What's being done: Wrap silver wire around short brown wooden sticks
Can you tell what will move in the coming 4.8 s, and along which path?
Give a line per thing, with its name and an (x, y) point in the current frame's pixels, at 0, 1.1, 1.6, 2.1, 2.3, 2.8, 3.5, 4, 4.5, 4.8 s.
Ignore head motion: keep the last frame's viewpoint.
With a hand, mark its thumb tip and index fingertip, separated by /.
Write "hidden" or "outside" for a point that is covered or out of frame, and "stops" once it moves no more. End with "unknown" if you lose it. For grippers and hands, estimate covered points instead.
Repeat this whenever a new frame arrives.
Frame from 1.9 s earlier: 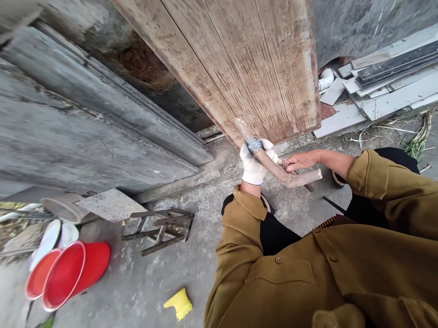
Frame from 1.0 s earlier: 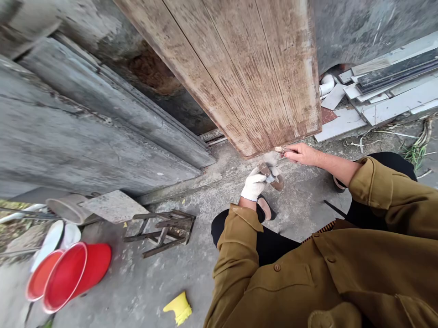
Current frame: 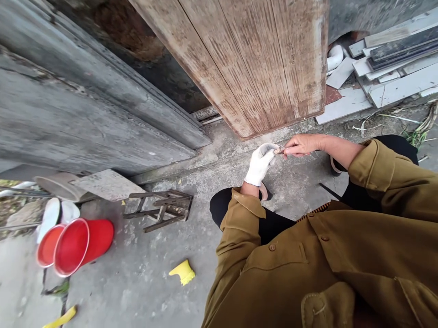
straight brown wooden stick: (285, 150) (282, 148) (278, 145) (275, 145) (272, 146) (270, 144) (280, 132) (290, 158) (292, 123) (297, 132)
coil of silver wire: (271, 148) (272, 144) (270, 141) (260, 139) (260, 140) (273, 140) (281, 143) (274, 143) (289, 146) (288, 144)
left hand: (277, 149)/(278, 149) (270, 142)/(276, 142) (266, 140)/(275, 142) (257, 140)/(264, 133) (250, 140)/(262, 132) (268, 142)/(275, 141) (284, 145)/(287, 146) (279, 146)/(283, 148) (293, 145)/(295, 148) (292, 146)/(293, 147)
right hand: (283, 153)/(286, 160) (284, 156)/(288, 155) (279, 150)/(283, 152) (281, 150)/(284, 153) (278, 152)/(281, 157) (274, 150)/(281, 157) (285, 135)/(279, 135) (295, 158)/(299, 157) (297, 129)/(299, 130) (300, 135)/(305, 133)

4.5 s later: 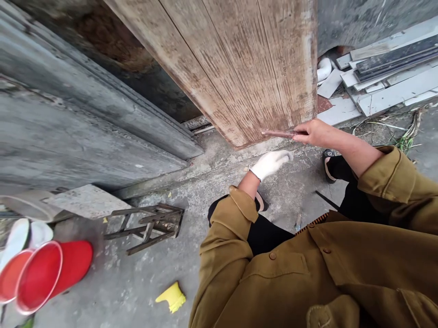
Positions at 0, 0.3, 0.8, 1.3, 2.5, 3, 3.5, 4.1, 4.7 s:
straight brown wooden stick: (287, 135) (292, 142) (292, 135) hidden (290, 146) (297, 160) (286, 152) (299, 162) (296, 128)
left hand: (289, 156)/(291, 159) (288, 158)/(289, 159) (290, 149)/(291, 154) (291, 159)/(291, 160) (289, 149)/(287, 154) (290, 159)/(290, 161) (291, 151)/(291, 154) (291, 166)/(290, 172) (300, 158)/(299, 164)

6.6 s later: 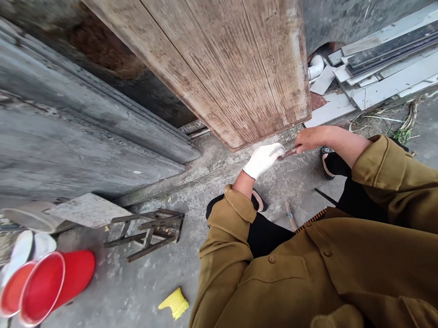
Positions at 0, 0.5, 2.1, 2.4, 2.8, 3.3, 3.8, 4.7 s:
straight brown wooden stick: (292, 151) (283, 137) (289, 157) (285, 121) (295, 161) (286, 119) (293, 159) (291, 156)
coil of silver wire: (279, 151) (276, 148) (268, 144) (279, 151) (273, 148) (284, 155) (276, 151) (272, 150)
left hand: (283, 151)/(285, 153) (283, 146)/(283, 152) (272, 144)/(274, 150) (284, 149)/(286, 155) (280, 145)/(281, 152) (291, 151)/(290, 158) (284, 151)/(282, 154) (280, 150)/(278, 155)
right hand: (297, 153)/(301, 152) (290, 143)/(295, 146) (295, 159)/(299, 159) (289, 130)/(290, 136) (304, 160)/(308, 160) (287, 126)/(290, 129) (302, 162)/(306, 161) (298, 159)/(301, 158)

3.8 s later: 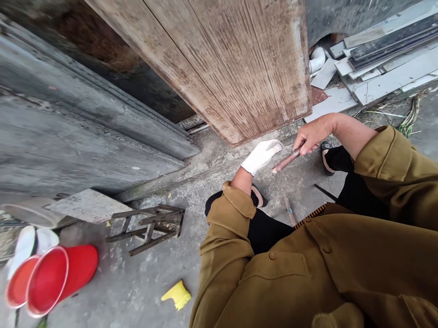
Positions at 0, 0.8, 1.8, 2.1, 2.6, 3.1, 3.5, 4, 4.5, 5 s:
straight brown wooden stick: (294, 155) (291, 152) (295, 155) (284, 134) (296, 160) (284, 130) (293, 154) (285, 138) (290, 132) (284, 105)
coil of silver wire: (276, 147) (272, 145) (282, 152) (282, 150) (277, 147) (280, 151) (281, 153) (285, 154) (281, 151) (277, 136)
right hand: (302, 158)/(306, 157) (298, 155)/(301, 153) (303, 157)/(307, 157) (289, 140)/(292, 143) (302, 157)/(305, 156) (289, 137)/(296, 140) (300, 154)/(303, 154) (290, 143)/(300, 146) (296, 136)/(297, 137) (288, 110)/(290, 121)

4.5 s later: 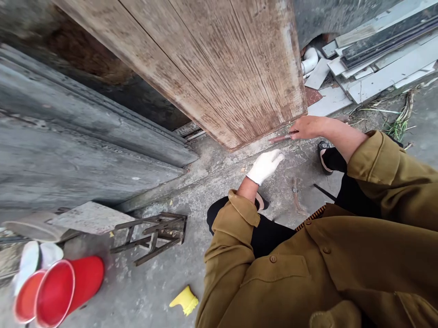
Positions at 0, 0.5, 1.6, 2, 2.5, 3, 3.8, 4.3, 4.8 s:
straight brown wooden stick: (287, 137) (279, 112) (283, 119) (294, 162) (281, 123) (284, 123) (287, 155) (294, 157) (282, 147)
coil of silver wire: (279, 156) (273, 142) (282, 151) (275, 150) (281, 151) (272, 147) (275, 151) (281, 158) (269, 149)
left hand: (284, 155)/(283, 160) (278, 140)/(282, 148) (288, 152)/(288, 156) (279, 149)/(280, 153) (286, 151)/(288, 157) (278, 147)/(279, 153) (279, 152)/(281, 154) (286, 158)/(288, 161) (274, 149)/(275, 154)
right hand: (292, 141)/(294, 141) (283, 118)/(285, 128) (286, 127)/(290, 127) (305, 161)/(307, 163) (285, 128)/(287, 132) (290, 132)/(289, 138) (295, 158)/(301, 159) (300, 156)/(303, 155) (290, 149)/(293, 153)

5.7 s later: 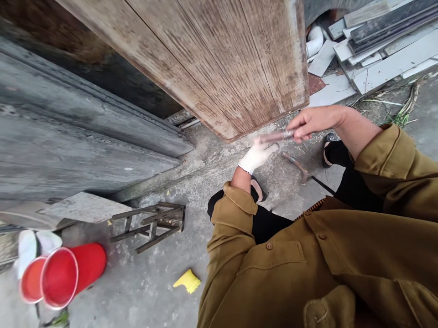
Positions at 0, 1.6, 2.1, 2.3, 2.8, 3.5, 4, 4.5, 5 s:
straight brown wooden stick: (285, 135) (287, 150) (280, 127) (286, 136) (284, 134) (295, 158) (293, 128) (284, 134) (296, 148)
coil of silver wire: (272, 147) (269, 144) (279, 146) (283, 150) (273, 145) (273, 143) (279, 147) stops
left hand: (279, 146)/(279, 150) (274, 145)/(275, 148) (287, 146)/(285, 153) (289, 150)/(286, 157) (281, 144)/(280, 149) (278, 145)/(277, 150) (284, 148)/(284, 152) (282, 146)/(281, 151) (283, 150)/(283, 153)
right hand: (291, 138)/(295, 142) (292, 154)/(292, 150) (283, 133)/(284, 131) (289, 138)/(292, 135) (289, 138)/(291, 142) (303, 159)/(305, 159) (296, 134)/(299, 133) (288, 137)/(296, 141) (302, 149)/(306, 147)

